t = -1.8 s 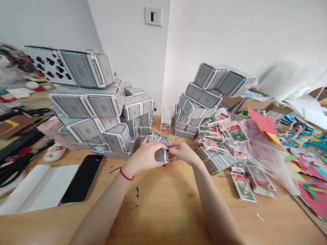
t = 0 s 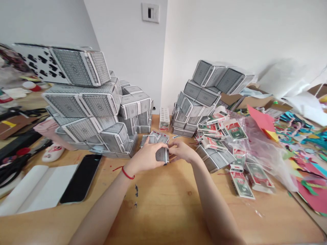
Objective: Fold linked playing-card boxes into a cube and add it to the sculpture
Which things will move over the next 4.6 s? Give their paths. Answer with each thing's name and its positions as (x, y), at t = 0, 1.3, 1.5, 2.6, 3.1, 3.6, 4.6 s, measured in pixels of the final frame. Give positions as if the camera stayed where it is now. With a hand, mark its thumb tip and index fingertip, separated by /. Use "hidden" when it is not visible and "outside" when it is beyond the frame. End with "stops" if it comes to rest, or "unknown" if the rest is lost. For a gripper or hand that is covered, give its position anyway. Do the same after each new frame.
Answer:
linked gray playing-card boxes: (161, 154) (161, 154) (161, 154) (161, 154) (162, 154) (162, 153) (165, 148)
left hand: (165, 162)/(169, 150) (164, 162)/(169, 150) (164, 162)/(169, 150) (164, 162)/(168, 149) (166, 162)/(169, 150) (166, 161)/(171, 148) (165, 157)/(168, 137)
right hand: (167, 153)/(167, 149) (168, 152)/(170, 149) (169, 152)/(169, 149) (170, 150)/(170, 148) (170, 150)/(170, 148) (169, 150)/(169, 148) (170, 142)/(169, 143)

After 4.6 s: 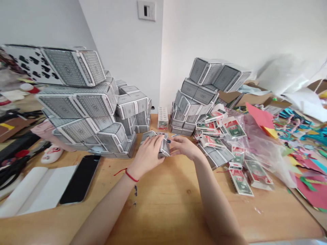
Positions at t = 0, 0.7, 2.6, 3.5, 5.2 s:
linked gray playing-card boxes: (162, 148) (161, 158) (152, 159) (150, 168) (148, 165)
left hand: (164, 156)/(166, 137) (168, 162)/(160, 137) unknown
right hand: (168, 142)/(167, 142) (175, 153)/(173, 134) (161, 148)/(163, 137) (162, 161)/(163, 145) (160, 163)/(161, 155)

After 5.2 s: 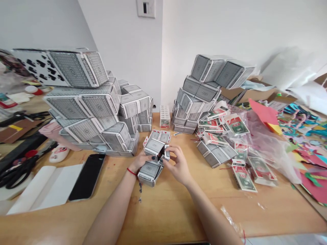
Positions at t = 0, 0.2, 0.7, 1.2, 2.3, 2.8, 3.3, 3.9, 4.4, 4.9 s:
left hand: (156, 158)/(157, 151) (155, 158)/(156, 151) (154, 159)/(156, 153) (154, 156)/(155, 151) (154, 156)/(155, 149) (154, 156)/(155, 149) (153, 155)/(155, 148) (154, 154)/(156, 147) stops
right hand: (164, 160)/(165, 153) (164, 161)/(164, 153) (164, 161)/(164, 153) (166, 161)/(161, 157) (167, 159)/(163, 157) (167, 160)/(162, 158) (167, 160)/(162, 158) (167, 160)/(163, 158) (166, 159)/(161, 158) (164, 160)/(160, 160)

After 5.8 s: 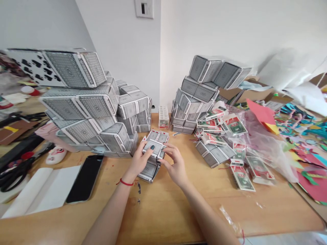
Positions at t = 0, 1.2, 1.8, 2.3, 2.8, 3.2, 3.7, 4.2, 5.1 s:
linked gray playing-card boxes: (152, 161) (153, 161) (152, 162) (152, 162) (152, 167) (152, 170) (153, 170) stops
right hand: (160, 160)/(162, 153) (162, 159)/(160, 160) (162, 159)/(163, 156) (160, 161)/(157, 157) (159, 161)/(157, 157) (160, 157)/(156, 155) (161, 158)/(166, 145) (163, 161)/(166, 148) (162, 159)/(167, 149)

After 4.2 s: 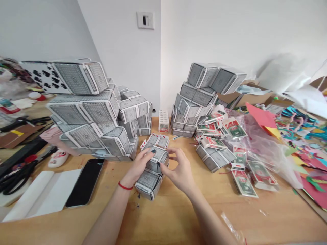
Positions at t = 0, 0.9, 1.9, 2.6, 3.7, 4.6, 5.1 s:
linked gray playing-card boxes: (153, 171) (152, 171) (157, 176) (165, 167) (164, 163) (167, 163) (156, 170)
left hand: (155, 153)/(157, 151) (156, 155)/(158, 151) (159, 156)/(162, 156) (167, 166)/(167, 151) (161, 164)/(163, 150) (165, 167)/(169, 157) (165, 162)/(166, 159)
right hand: (163, 164)/(166, 152) (162, 163)/(166, 153) (163, 175)/(162, 152) (173, 162)/(168, 157) (173, 165)/(175, 150) (176, 161)/(173, 148) (172, 157)/(174, 148)

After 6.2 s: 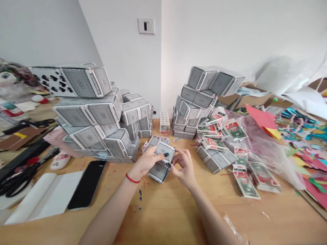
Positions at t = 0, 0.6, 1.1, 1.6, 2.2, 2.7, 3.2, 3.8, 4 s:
linked gray playing-card boxes: (161, 163) (161, 163) (165, 168) (170, 166) (168, 162) (169, 156) (175, 161) stops
left hand: (169, 156)/(169, 151) (170, 155)/(169, 150) (169, 150)/(169, 152) (175, 165)/(175, 147) (166, 152)/(168, 141) (166, 153)/(168, 140) (169, 159)/(173, 144) (169, 159)/(173, 145) (171, 162)/(174, 143)
right hand: (170, 164)/(174, 150) (169, 164)/(174, 151) (173, 170)/(172, 150) (179, 161)/(177, 147) (179, 164)/(177, 144) (168, 169)/(176, 149) (180, 156)/(179, 154) stops

